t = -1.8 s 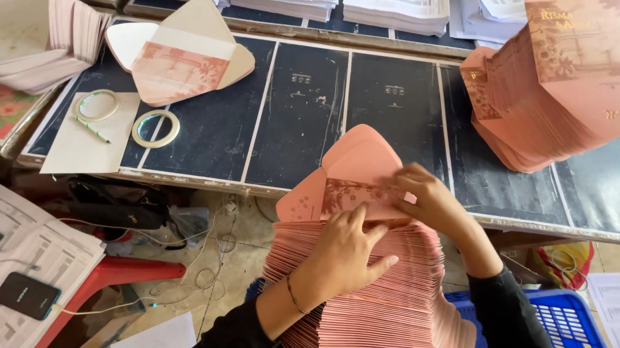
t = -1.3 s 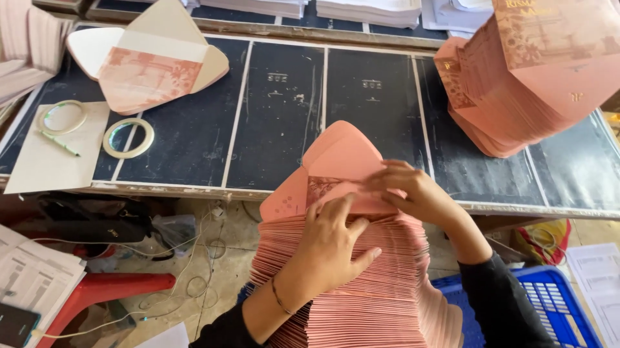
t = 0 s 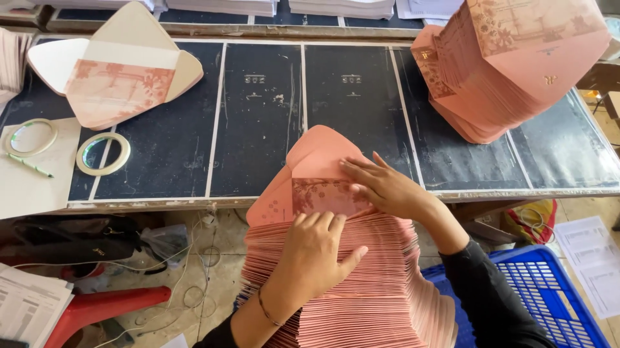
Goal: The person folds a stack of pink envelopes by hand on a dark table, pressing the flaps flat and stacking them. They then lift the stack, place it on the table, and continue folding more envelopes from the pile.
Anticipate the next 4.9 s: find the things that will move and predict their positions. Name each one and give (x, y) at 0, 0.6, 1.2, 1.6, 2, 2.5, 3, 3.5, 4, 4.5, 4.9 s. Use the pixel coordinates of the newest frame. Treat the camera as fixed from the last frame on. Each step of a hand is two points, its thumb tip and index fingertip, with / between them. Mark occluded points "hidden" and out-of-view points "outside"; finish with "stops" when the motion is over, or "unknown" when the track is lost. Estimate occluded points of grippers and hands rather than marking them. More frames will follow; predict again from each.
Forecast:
left hand: (368, 249)/(342, 223) (368, 248)/(340, 222) (366, 247)/(344, 211) (368, 247)/(337, 221) (370, 249)/(361, 204) (374, 254)/(353, 201) (371, 243)/(355, 204) (365, 236)/(348, 205) (363, 241)/(337, 218) (363, 240)/(350, 200) (370, 238)/(350, 205)
right hand: (353, 189)/(338, 163) (349, 191)/(331, 171) (348, 209)/(332, 186) (346, 196)/(330, 176) (342, 179)/(331, 152) (349, 194)/(336, 177) (351, 204)/(335, 189) (345, 208)/(332, 177) (336, 184)/(327, 170) (334, 176)/(325, 157) (349, 206)/(329, 195)

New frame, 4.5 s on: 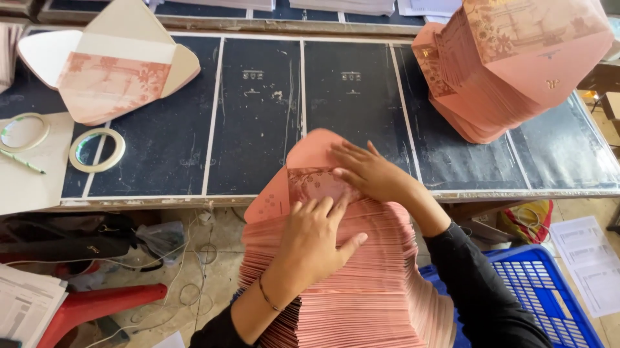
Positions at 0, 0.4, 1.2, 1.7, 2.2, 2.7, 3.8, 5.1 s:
thick stack of pink envelopes: (341, 271) (341, 269) (340, 268) (340, 274) (335, 267) (339, 270) (342, 240) hidden
left hand: (362, 239)/(349, 199) (370, 237)/(349, 203) (364, 234)/(342, 204) (368, 240)/(336, 180) outside/(381, 270) outside/(395, 303) (341, 263)/(329, 174) unknown
right hand: (334, 174)/(324, 154) (348, 205)/(328, 193) (352, 206)/(335, 185) (335, 176)/(322, 176) (328, 157)/(331, 168) (329, 166)/(332, 172) (425, 141)/(486, 106) unknown

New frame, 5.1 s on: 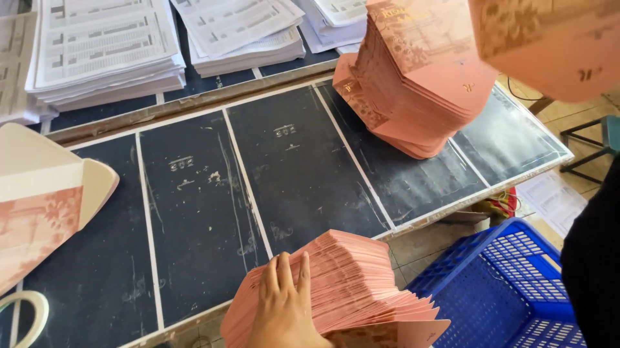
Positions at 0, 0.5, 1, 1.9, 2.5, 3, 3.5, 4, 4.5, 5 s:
thick stack of pink envelopes: hidden (333, 289) (329, 294) outside outside outside (339, 343) (314, 233) (302, 192) (292, 130)

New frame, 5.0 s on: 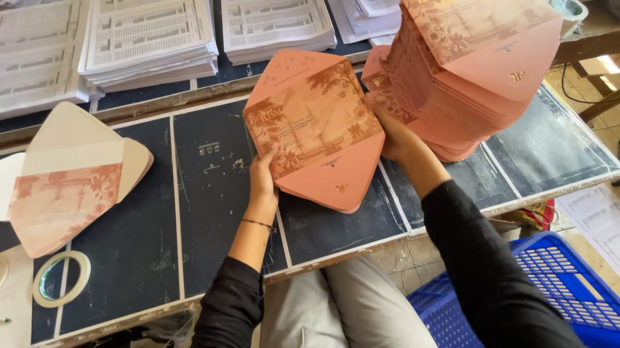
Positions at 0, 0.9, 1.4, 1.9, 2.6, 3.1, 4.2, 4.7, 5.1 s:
thick stack of pink envelopes: (315, 126) (330, 104) (335, 96) (336, 98) (331, 102) (327, 106) (366, 91) (406, 82) (432, 74)
tall pile of pink envelopes: (470, 72) (470, 72) (470, 72) (470, 72) (470, 72) (470, 72) (477, 88) (516, 76) (537, 72)
left hand: (277, 140)/(271, 145) (293, 94)/(287, 103) (276, 70)/(283, 72) (276, 76)/(281, 80) (302, 86)/(292, 87) (313, 89)/(291, 106) (340, 87)/(336, 96) (375, 79)/(367, 99) (400, 71)/(376, 91)
right hand: (363, 90)/(346, 109) (417, 182)/(413, 177) (416, 183)/(408, 181) (415, 101)/(426, 79) (423, 142)/(431, 132) (528, 113)/(500, 124) (528, 60)/(550, 38) (572, 39)/(585, 34) (606, 37)/outside

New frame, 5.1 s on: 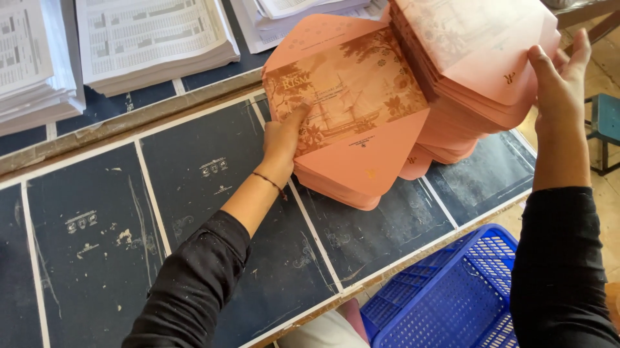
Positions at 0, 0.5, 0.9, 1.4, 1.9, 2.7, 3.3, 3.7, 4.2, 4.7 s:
thick stack of pink envelopes: (347, 106) (349, 100) (350, 93) (350, 95) (347, 109) (347, 94) (341, 116) (345, 104) (343, 98) (349, 94)
tall pile of pink envelopes: (470, 75) (470, 70) (470, 66) (481, 66) (463, 67) (482, 60) (440, 160) stops
left hand: (310, 104)/(283, 133) (313, 88)/(268, 107) (305, 84)/(262, 91) (300, 90)/(252, 81) (370, 105)/(348, 72) (380, 89)/(360, 41) (347, 187)/(333, 140) (368, 110)/(363, 74) (377, 91)/(372, 56) (339, 65)/(330, 16)
right hand: (536, 46)/(585, 31) (463, 57)/(466, 30) (442, 31)/(485, 27) (407, 17)/outside (412, 36)/(414, 19) outside (468, 81)/(490, 51) (412, 208)/(429, 186) (355, 227)/(352, 227) (393, 153)/(397, 164)

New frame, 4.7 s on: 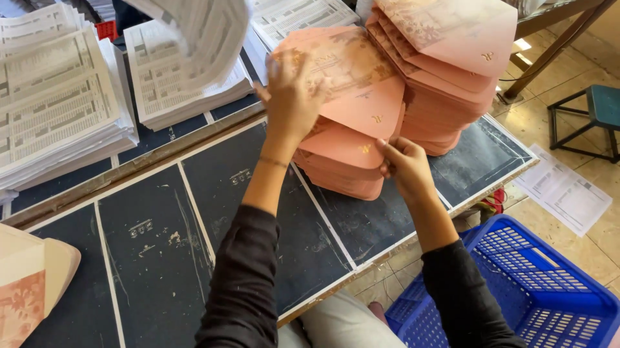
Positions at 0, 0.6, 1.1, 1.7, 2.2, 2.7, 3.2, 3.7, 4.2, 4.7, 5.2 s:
thick stack of pink envelopes: (344, 106) (348, 104) (363, 128) stops
stack of unfolded pink and cream envelopes: (31, 285) (31, 285) (31, 285) outside (112, 312) outside outside (297, 346) (290, 346) outside outside
left hand: (325, 80)/(315, 47) (301, 96)/(292, 92) (206, 198)/(161, 183) (50, 268)/(45, 256) outside/(156, 337) outside outside outside outside outside outside
right hand: (377, 142)/(382, 151) (408, 148)/(413, 138) (392, 187)/(397, 174) (341, 250)/(345, 233) (272, 330)/(262, 306) outside outside outside/(300, 323) outside/(255, 345) outside/(264, 341) outside/(258, 325)

